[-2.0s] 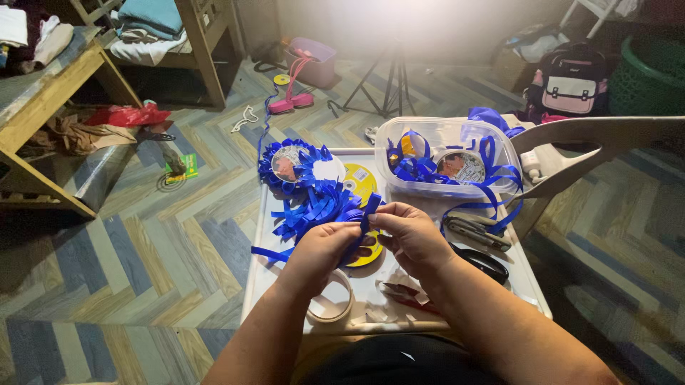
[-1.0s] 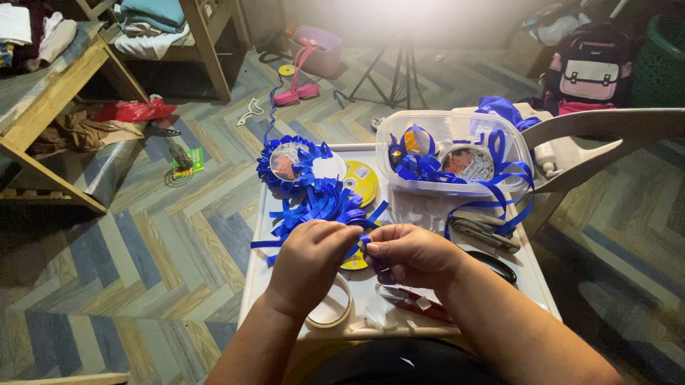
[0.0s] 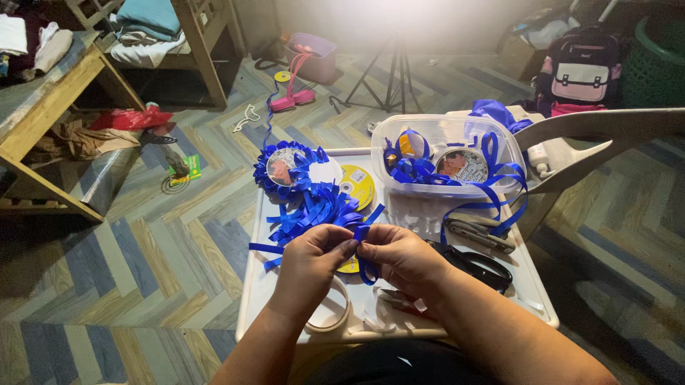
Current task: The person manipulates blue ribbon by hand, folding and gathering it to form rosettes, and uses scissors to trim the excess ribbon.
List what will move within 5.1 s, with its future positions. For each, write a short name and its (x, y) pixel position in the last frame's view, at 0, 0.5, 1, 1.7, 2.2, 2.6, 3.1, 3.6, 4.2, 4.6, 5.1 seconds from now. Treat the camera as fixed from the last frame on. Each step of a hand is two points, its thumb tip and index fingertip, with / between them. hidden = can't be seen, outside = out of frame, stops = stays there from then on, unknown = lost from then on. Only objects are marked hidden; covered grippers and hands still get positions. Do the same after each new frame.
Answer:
long blue satin ribbon: (363, 246) (357, 226) (356, 221) (339, 235) (347, 226) (349, 229) (351, 235) (352, 219) (366, 249) (361, 247) (357, 245)
left hand: (352, 244)/(354, 240) (361, 248)/(353, 230) (338, 239)/(340, 226) (324, 236)/(330, 217) (340, 236)/(340, 224) (339, 243)/(343, 230) (342, 249)/(346, 240) (355, 240)/(346, 224) (337, 243)/(346, 229) (337, 244)/(348, 227) (332, 237)/(342, 221)
right hand: (364, 243)/(353, 240) (367, 226)/(369, 223) (371, 217)/(366, 211) (354, 230)/(348, 232) (354, 213)/(342, 209) (356, 217)/(343, 216) (353, 227)/(343, 230) (364, 209)/(357, 205) (364, 207)/(342, 235) (358, 241)/(353, 247) (358, 244)/(353, 251)

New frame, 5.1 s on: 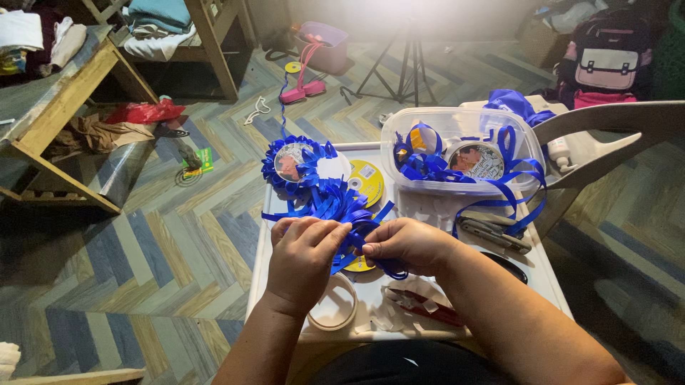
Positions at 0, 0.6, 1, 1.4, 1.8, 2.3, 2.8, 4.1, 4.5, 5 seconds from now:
long blue satin ribbon: (365, 248) (362, 218) (364, 218) (359, 219) (357, 217) (369, 212) (381, 256) (364, 241) (361, 226) (368, 216)
left hand: (339, 241)/(348, 225) (351, 239)/(351, 227) (363, 246)/(357, 225) (367, 242)/(349, 218) (358, 240)/(352, 219) (348, 240)/(351, 228) (346, 250)/(359, 242) (354, 243)/(356, 231) (355, 246)/(351, 233) (358, 241)/(354, 236)
right hand: (367, 246)/(361, 253) (384, 201)/(371, 199) (381, 200)/(370, 196) (369, 205)/(357, 204) (364, 207)/(353, 206) (390, 196)/(382, 193) (369, 230)/(364, 252) (369, 221)/(359, 220) (376, 214)/(373, 207) (386, 206)/(384, 200)

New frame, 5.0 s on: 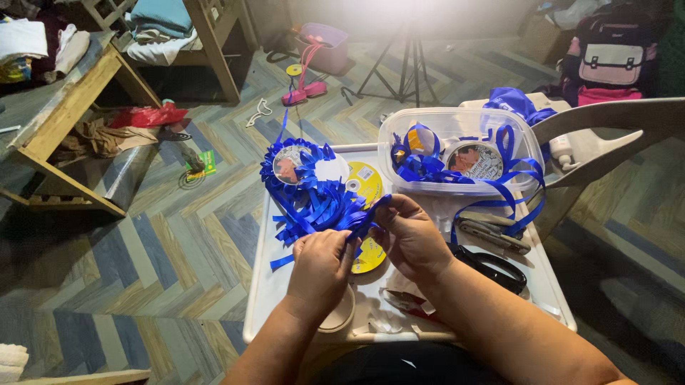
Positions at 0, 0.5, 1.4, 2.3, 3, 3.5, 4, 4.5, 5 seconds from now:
long blue satin ribbon: (367, 218) (366, 252) (371, 294) (362, 253) (365, 224) (370, 219) (374, 260) (365, 244) (364, 248)
yellow ribbon spool: (294, 70) (294, 70) (278, 97) (271, 102) stops
left hand: (357, 243)/(353, 238) (330, 246)/(344, 234) (174, 293)/(173, 296) (344, 246)/(350, 235) (355, 242)/(360, 225) (371, 246)/(369, 240) (339, 253)/(354, 238) (325, 225)/(327, 211) (327, 228)/(327, 215)
right hand: (385, 208)/(383, 201) (360, 235)/(350, 246) (381, 292)/(377, 297) (366, 250)/(362, 259) (379, 206)/(363, 208) (386, 204)/(372, 200) (367, 248)/(361, 255) (376, 245)/(371, 251) (373, 247)/(367, 253)

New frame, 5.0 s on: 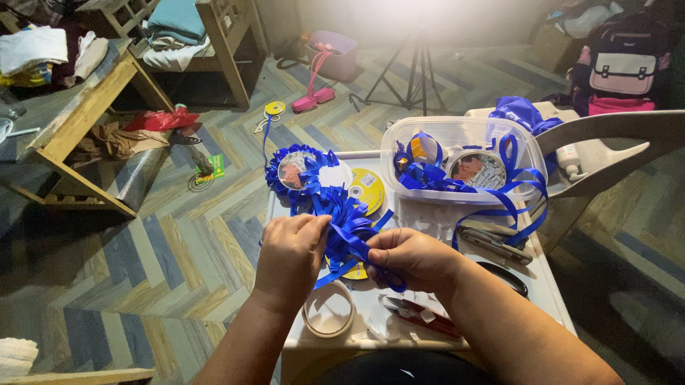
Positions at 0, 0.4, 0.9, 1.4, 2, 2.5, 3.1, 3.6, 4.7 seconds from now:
long blue satin ribbon: (364, 251) (359, 241) (357, 238) (368, 226) (367, 259) (362, 234) (361, 226) (352, 221) (333, 241)
large black scissors: (500, 277) (500, 277) (500, 277) (500, 277) (500, 277) (500, 277) (500, 277) hidden (481, 270)
left hand: (327, 231)/(327, 218) (348, 243)/(353, 234) (350, 241)/(351, 234) (359, 252)/(358, 242) (339, 254)/(350, 246) (351, 244)/(352, 233) (365, 239)/(367, 231) (352, 232)/(360, 232) (331, 239)/(339, 244)
right hand: (373, 251)/(367, 256) (367, 233)/(354, 231) (363, 228)/(355, 228) (380, 220)/(374, 213) (368, 253)/(364, 260) (372, 224)/(359, 221) (371, 223)/(360, 218) (398, 225)/(391, 220) (496, 296)/(431, 278)

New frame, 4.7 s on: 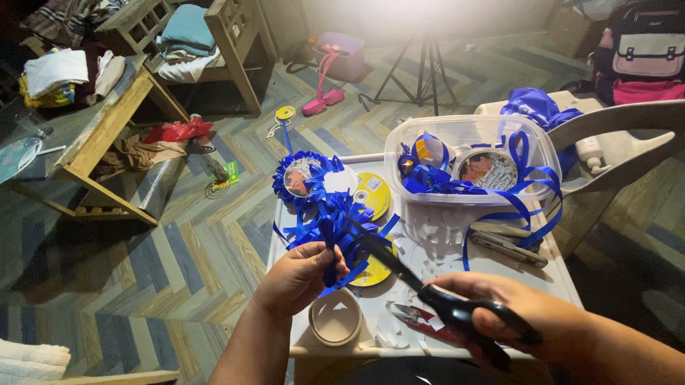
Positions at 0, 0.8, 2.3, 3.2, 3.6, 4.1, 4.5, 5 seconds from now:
long blue satin ribbon: (329, 251) (336, 262) (303, 214) (319, 215) (338, 223) (320, 214) (283, 220) (301, 209)
large black scissors: (439, 301) (430, 306) (412, 249) (411, 252) (407, 257) (407, 291) (460, 253) (468, 256)
left hand: (326, 250)/(335, 255) (334, 257)/(343, 262) (299, 213)/(315, 213) (322, 222)/(334, 222) (340, 229)/(349, 229) (326, 223)/(336, 224) (281, 221)/(294, 221) (300, 208)/(310, 207)
right hand: (486, 314)/(427, 290) (462, 297)/(417, 308) (450, 295)/(437, 229) (455, 283)/(422, 225) (452, 285)/(416, 231) (457, 291)/(418, 269) (480, 291)/(474, 244) (477, 293)/(478, 253)

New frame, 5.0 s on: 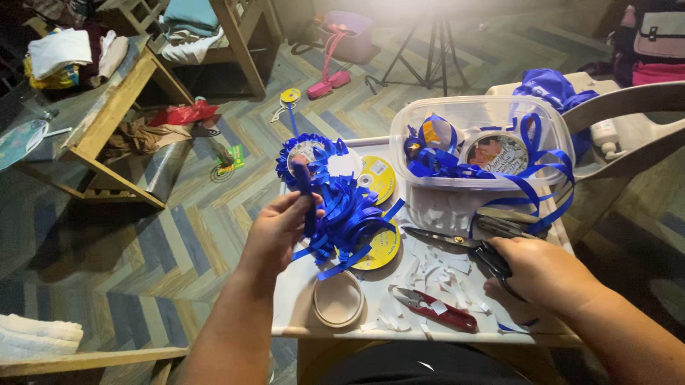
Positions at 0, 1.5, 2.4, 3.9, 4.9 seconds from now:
long blue satin ribbon: (306, 198) (87, 182) (310, 305) (360, 235) (364, 225)
large black scissors: (479, 250) (470, 259) (473, 316) stops
yellow ribbon spool: (290, 95) (290, 95) (290, 125) hidden hidden
left hand: (305, 197)/(315, 195) (91, 182)/(82, 172) (277, 222)/(280, 211) (342, 240)/(350, 232) (352, 235)/(365, 237)
right hand: (487, 287)/(489, 245) (487, 281)/(490, 267) outside (378, 239)/(365, 234) (375, 225)/(372, 224)

